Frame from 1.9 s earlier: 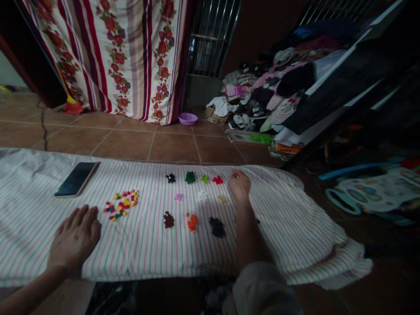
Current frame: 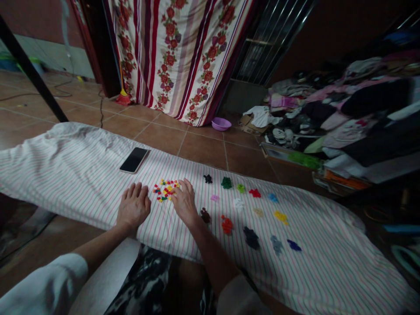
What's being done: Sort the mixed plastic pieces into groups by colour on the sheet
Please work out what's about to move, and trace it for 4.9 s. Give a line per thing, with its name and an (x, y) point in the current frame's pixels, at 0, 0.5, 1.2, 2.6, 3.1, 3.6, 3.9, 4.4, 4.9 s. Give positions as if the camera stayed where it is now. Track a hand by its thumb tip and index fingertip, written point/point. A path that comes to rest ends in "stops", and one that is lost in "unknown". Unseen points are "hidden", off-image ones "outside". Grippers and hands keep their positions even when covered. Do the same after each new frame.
small red plastic piece: hidden hidden (174, 187) (228, 184) (251, 183) (264, 196) (264, 195) (258, 193) hidden
right hand: (174, 195)/(171, 192) (172, 195)/(170, 192) (174, 191)/(171, 189) (229, 187)/(224, 182) (250, 185)/(246, 181) (265, 197)/(263, 195) (265, 197)/(261, 193) (260, 197)/(255, 189) unknown

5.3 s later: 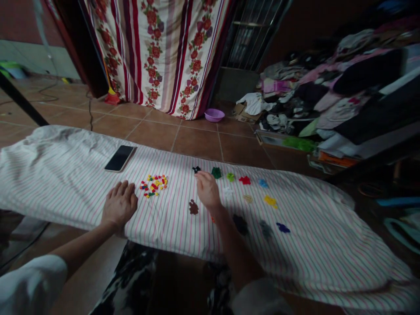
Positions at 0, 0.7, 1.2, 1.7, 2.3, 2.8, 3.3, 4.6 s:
small red plastic piece: hidden hidden hidden hidden hidden (181, 180) (242, 179) (242, 178)
right hand: (200, 180)/(192, 176) (157, 190)/(153, 187) (157, 189)/(153, 186) (153, 190)/(153, 188) (154, 189)/(153, 188) (181, 182)/(177, 180) (246, 182)/(240, 178) (243, 179)/(238, 178)

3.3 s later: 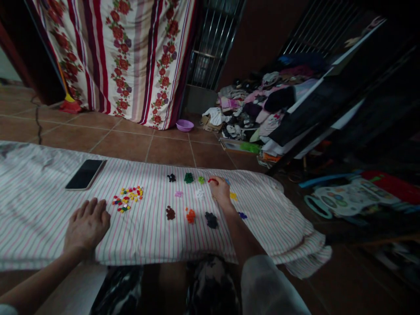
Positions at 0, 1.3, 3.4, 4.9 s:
left hand: (104, 214)/(105, 203) (104, 214)/(105, 203) (104, 213)/(104, 202) (108, 244)/(109, 221)
right hand: (213, 182)/(208, 179) (212, 180)/(208, 180) (220, 184)/(219, 177) (144, 252)/(137, 248)

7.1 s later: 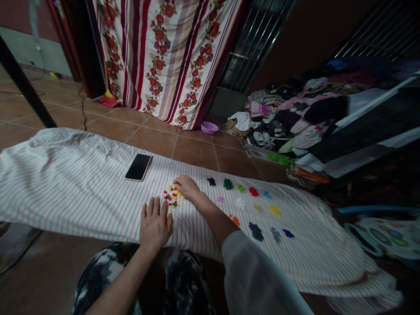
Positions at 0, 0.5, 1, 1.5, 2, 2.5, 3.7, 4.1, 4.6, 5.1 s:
small pink plastic piece: hidden (181, 188) (183, 210) (182, 213) (195, 209) (226, 198) (213, 195) (214, 195) (214, 197) hidden
left hand: (168, 214)/(166, 201) (167, 214)/(164, 200) (167, 215)/(163, 200) (161, 208)/(158, 199) (159, 207)/(156, 196) stops
right hand: (176, 185)/(172, 187) (184, 192)/(180, 191) (184, 216)/(181, 214) (183, 217)/(182, 216) (195, 214)/(193, 210) (229, 202)/(225, 201) (217, 200)/(211, 197) (216, 202)/(211, 195) (218, 202)/(213, 195) (201, 194)/(195, 194)

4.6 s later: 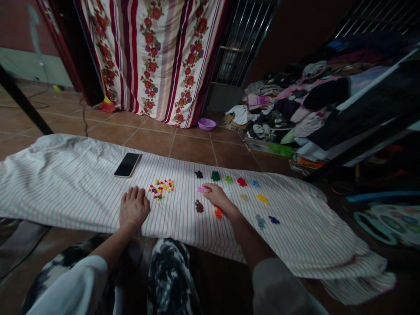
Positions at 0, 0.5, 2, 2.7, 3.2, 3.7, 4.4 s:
small yellow plastic piece: hidden hidden (170, 181) (181, 178) (258, 190) (262, 197) hidden
right hand: (205, 194)/(201, 187) (186, 187)/(181, 187) (173, 184)/(169, 182) (181, 180)/(179, 179) (257, 193)/(254, 190) (266, 199)/(260, 197) (243, 185)/(235, 180)

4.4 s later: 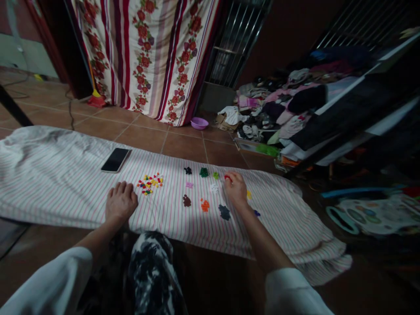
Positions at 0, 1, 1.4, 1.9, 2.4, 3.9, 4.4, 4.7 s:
small yellow plastic piece: hidden hidden hidden (163, 180) (162, 178) (251, 196) (252, 196) (249, 192)
right hand: (229, 180)/(222, 175) (163, 182)/(160, 180) (163, 182)/(160, 180) (165, 182)/(161, 178) (164, 179)/(161, 178) (255, 201)/(251, 197) (253, 203)/(251, 197) (252, 194)/(249, 190)

